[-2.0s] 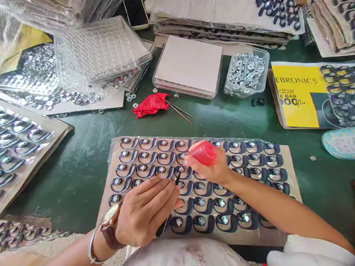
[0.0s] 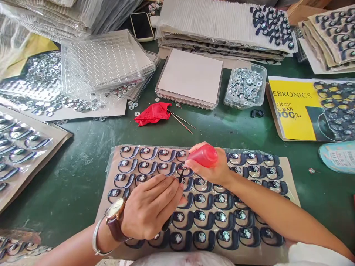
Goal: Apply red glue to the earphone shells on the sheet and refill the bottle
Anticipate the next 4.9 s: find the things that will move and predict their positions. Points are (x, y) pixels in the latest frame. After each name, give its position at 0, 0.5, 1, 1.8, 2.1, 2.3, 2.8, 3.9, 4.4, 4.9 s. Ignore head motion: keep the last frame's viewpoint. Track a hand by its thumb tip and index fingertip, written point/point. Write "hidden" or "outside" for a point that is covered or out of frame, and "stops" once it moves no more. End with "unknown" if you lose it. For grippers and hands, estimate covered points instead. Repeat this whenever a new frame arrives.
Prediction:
red glue squeeze bottle: (203, 156) (209, 152) (207, 150) (205, 156) (210, 140) (207, 138) (201, 140) hidden (205, 137) (224, 179)
black tweezers: (174, 202) (174, 200) (172, 196) (158, 176) (160, 191) (169, 181) (180, 166) (172, 179) (162, 173) (153, 168)
left hand: (181, 200)/(185, 191) (181, 199)/(185, 190) (179, 196)/(186, 188) (172, 172)/(179, 173) (173, 182)/(181, 179) (176, 181)/(182, 174) (183, 187)/(186, 176) (180, 178)/(185, 171) (173, 165)/(181, 164) (170, 164)/(177, 164)
right hand: (186, 163)/(191, 161) (191, 155)/(195, 155) (191, 151)/(194, 157) (188, 160)/(192, 160) (195, 146)/(198, 150) (190, 142)/(195, 143) (185, 144)/(190, 145) unknown

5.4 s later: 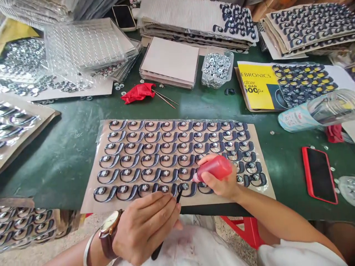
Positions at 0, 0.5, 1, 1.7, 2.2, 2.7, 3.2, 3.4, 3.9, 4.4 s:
red glue squeeze bottle: (214, 168) (206, 180) (208, 179) (209, 173) (207, 173) (212, 173) (208, 180) (220, 182) (271, 143) hidden
black tweezers: (168, 224) (176, 227) (176, 227) (175, 226) (175, 226) (173, 224) (163, 208) (163, 212) (172, 217) (162, 199)
left hand: (179, 220)/(181, 208) (184, 226)/(187, 215) (184, 225)/(187, 214) (184, 222)/(186, 212) (184, 224)/(186, 212) (183, 219)/(186, 210) (175, 201)/(185, 201) (175, 203)/(184, 202) (179, 211)/(190, 204) (167, 195)/(177, 180)
right hand: (200, 173)/(200, 165) (190, 190)/(193, 180) (192, 185)/(195, 179) (194, 177)/(198, 178) (193, 178)/(196, 179) (195, 178)/(200, 180) (191, 188)/(195, 183) (200, 189)/(204, 183) (260, 144)/(249, 143) (246, 113)/(245, 127)

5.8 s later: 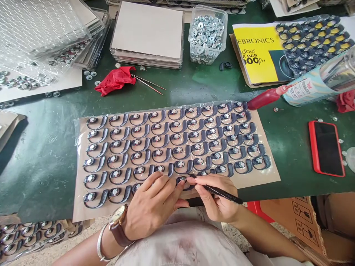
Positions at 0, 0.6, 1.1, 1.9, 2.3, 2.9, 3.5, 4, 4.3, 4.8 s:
red glue squeeze bottle: (266, 98) (266, 98) (266, 98) (240, 89) (201, 141) (195, 149) (201, 145) (198, 143) (198, 143) (201, 142)
black tweezers: (217, 191) (245, 208) (242, 166) (152, 198) (170, 209) (174, 207) (174, 206) (173, 205) (172, 205) (165, 199)
left hand: (186, 200)/(186, 182) (185, 196)/(185, 183) (177, 185)/(181, 159) (157, 188)/(171, 174) (176, 197)/(181, 186) (180, 200)/(184, 187) (178, 199)/(183, 187) (177, 197)/(182, 187) (176, 196)/(182, 187) (170, 191)/(180, 183)
right hand: (200, 188)/(195, 180) (220, 197)/(219, 188) (221, 171)/(202, 156) (234, 89)/(231, 87) (186, 151)/(188, 154) (181, 158)/(183, 160) (185, 152)/(188, 154) (183, 150)/(188, 153) (183, 150)/(188, 153) (185, 149)/(191, 155)

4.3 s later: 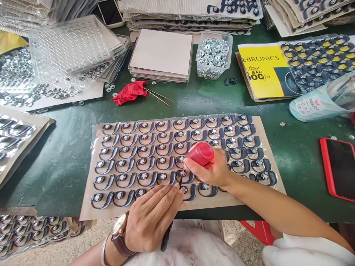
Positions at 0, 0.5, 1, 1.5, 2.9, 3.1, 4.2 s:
red glue squeeze bottle: (200, 154) (203, 154) (202, 155) (199, 165) (196, 144) (196, 144) (201, 137)
black tweezers: (172, 214) (165, 207) (160, 199) (153, 189) (172, 192) (173, 192) (167, 187)
left hand: (177, 205)/(183, 196) (171, 199)/(181, 192) (168, 191)/(180, 187) (168, 182)/(175, 182) (173, 187)/(183, 176) (174, 189)/(183, 177) (173, 181)/(181, 173)
right hand: (186, 160)/(190, 163) (188, 159)/(193, 165) (187, 162)/(192, 167) (181, 177)/(187, 168) (181, 154)/(185, 145) (181, 153)/(185, 146) (187, 142)/(192, 147)

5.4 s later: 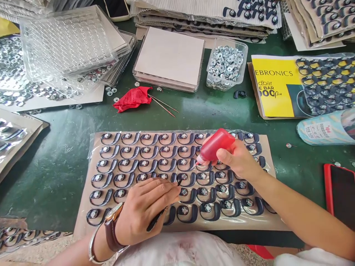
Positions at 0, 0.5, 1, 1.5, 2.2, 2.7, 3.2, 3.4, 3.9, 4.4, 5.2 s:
red glue squeeze bottle: (215, 146) (215, 141) (202, 150) (205, 148) (206, 143) (206, 145) (207, 144) (218, 133) (205, 132) (203, 133) (207, 130)
black tweezers: (164, 207) (167, 213) (176, 197) (176, 197) (174, 194) (165, 190) (160, 183) (162, 184) (174, 176) (177, 177) (174, 174)
left hand: (167, 199)/(183, 193) (174, 198)/(183, 190) (178, 195)/(187, 182) (177, 195)/(186, 182) (177, 189)/(185, 180) (170, 181)/(183, 175) (169, 175)/(183, 171) (169, 176)/(183, 172) (177, 173)/(187, 164) (178, 174)/(187, 164) (177, 171)/(186, 163)
right hand: (217, 153)/(207, 154) (202, 150)/(202, 147) (187, 159)/(191, 154) (190, 155)/(193, 153) (192, 147)/(193, 152) (192, 150)/(194, 154) (191, 156)/(195, 154) (213, 137)/(207, 142) (189, 139)/(194, 136) (187, 141)/(192, 137) (193, 132)/(197, 138)

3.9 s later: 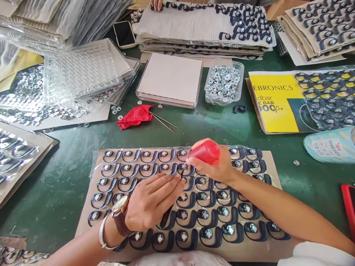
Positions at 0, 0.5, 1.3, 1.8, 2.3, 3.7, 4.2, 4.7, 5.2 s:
red glue squeeze bottle: (204, 153) (202, 153) (206, 150) (205, 152) (213, 144) (203, 134) (202, 133) (204, 134) (199, 138)
black tweezers: (172, 199) (175, 200) (172, 197) (164, 190) (160, 187) (177, 178) (175, 179) (165, 172) (159, 157)
left hand: (175, 197)/(186, 186) (177, 198)/(186, 186) (176, 195)/(185, 185) (171, 184)/(182, 179) (172, 179)/(181, 177) (179, 178)/(186, 170) (178, 176)/(187, 169) (172, 166)/(183, 162) (173, 155)/(177, 155)
right hand: (188, 160)/(193, 155) (186, 161)/(191, 156) (192, 152)/(197, 157) (191, 156)/(194, 160) (200, 151)/(201, 153) (189, 136)/(194, 141) (189, 134)/(193, 141) (191, 136)/(197, 144) (186, 143)/(190, 145)

